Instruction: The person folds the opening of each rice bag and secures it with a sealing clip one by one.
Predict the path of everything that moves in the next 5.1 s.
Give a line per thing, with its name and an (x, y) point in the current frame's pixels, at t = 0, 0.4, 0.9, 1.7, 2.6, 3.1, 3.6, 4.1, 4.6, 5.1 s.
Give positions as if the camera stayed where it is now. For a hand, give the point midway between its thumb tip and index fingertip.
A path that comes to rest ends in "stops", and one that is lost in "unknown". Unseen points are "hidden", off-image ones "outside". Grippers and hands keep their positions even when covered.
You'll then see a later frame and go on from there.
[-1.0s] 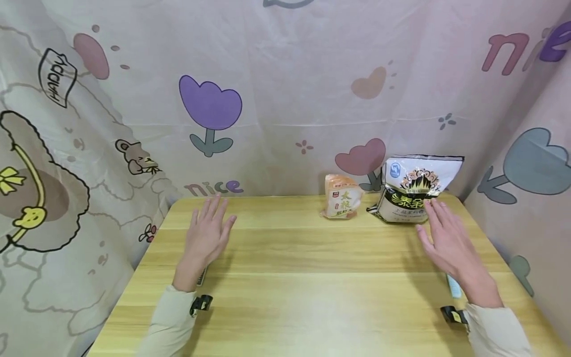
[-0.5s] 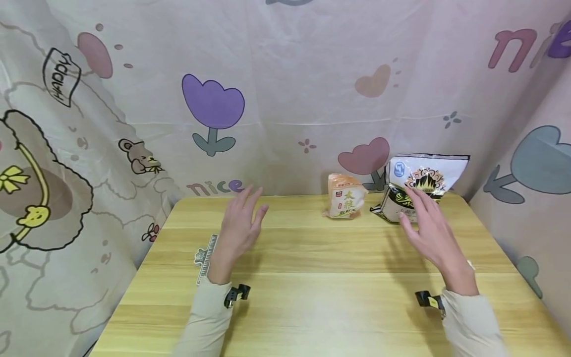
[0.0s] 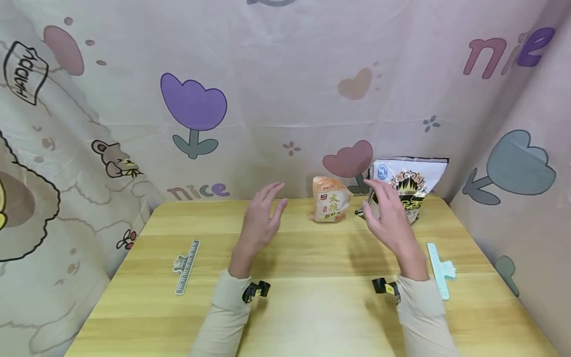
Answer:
small orange and white rice bag: (330, 199) (330, 199) (330, 199) (327, 201) (319, 207) (306, 220) (296, 231) (291, 235) (290, 237) (295, 237)
left hand: (280, 192) (299, 189) (307, 180) (317, 180) (309, 193) (295, 205) (282, 215) (276, 219) (276, 219) (289, 219)
right hand: (362, 192) (348, 186) (337, 183) (330, 181) (323, 194) (310, 207) (299, 216) (293, 220) stops

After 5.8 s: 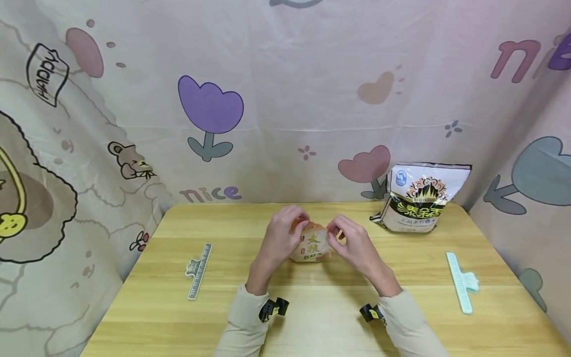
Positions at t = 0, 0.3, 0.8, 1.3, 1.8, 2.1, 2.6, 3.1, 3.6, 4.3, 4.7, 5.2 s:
right hand: (324, 235) (329, 237) (329, 240) (314, 226) (307, 231) (309, 230) (319, 236) (328, 242) (310, 232) (307, 229) (316, 235) (328, 242)

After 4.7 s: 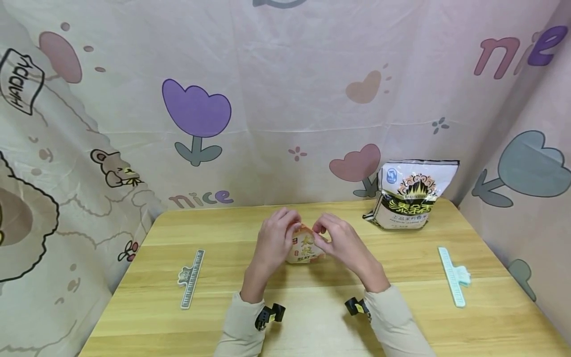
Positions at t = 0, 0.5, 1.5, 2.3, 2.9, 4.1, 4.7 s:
right hand: (310, 236) (322, 243) (321, 244) (352, 242) (385, 251) (448, 266) (463, 271)

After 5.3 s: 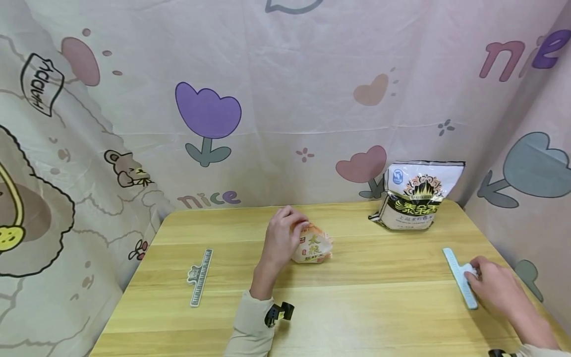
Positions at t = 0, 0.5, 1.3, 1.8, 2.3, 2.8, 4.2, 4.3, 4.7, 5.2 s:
light teal sealing clip: (461, 278) (463, 278) (446, 258) (428, 249) (415, 239) (400, 228) (369, 221) (366, 222) (356, 218) (345, 219)
right hand: (470, 272) (468, 268) (454, 260) (436, 254) (422, 244) (404, 234) (371, 222) (369, 222) (360, 216) (348, 215)

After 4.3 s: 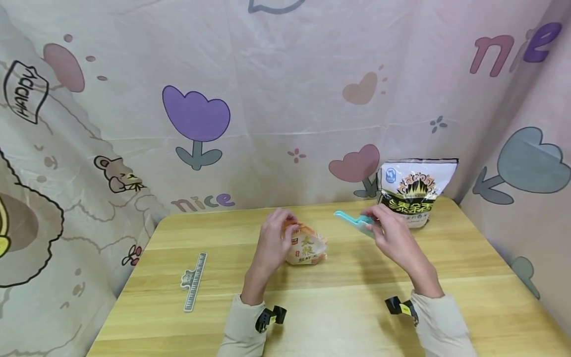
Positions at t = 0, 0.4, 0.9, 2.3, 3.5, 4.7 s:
light teal sealing clip: (356, 223) (346, 220) (334, 221) (317, 229) (311, 231) (307, 229)
left hand: (292, 226) (292, 226) (292, 226) (291, 225) (282, 222) (280, 221)
right hand: (361, 223) (352, 217) (339, 216) (321, 224) (315, 226) (312, 226)

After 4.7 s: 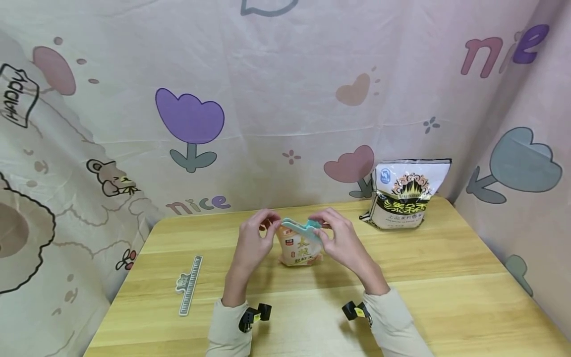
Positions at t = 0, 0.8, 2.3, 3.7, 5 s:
small orange and white rice bag: (299, 247) (294, 248) (234, 228) (220, 228) (222, 228)
light teal sealing clip: (302, 230) (294, 228) (219, 207) (220, 211) (223, 212)
left hand: (275, 223) (275, 227) (202, 209) (194, 208) (293, 221)
right hand: (307, 227) (290, 231) (218, 208) (232, 207) (336, 215)

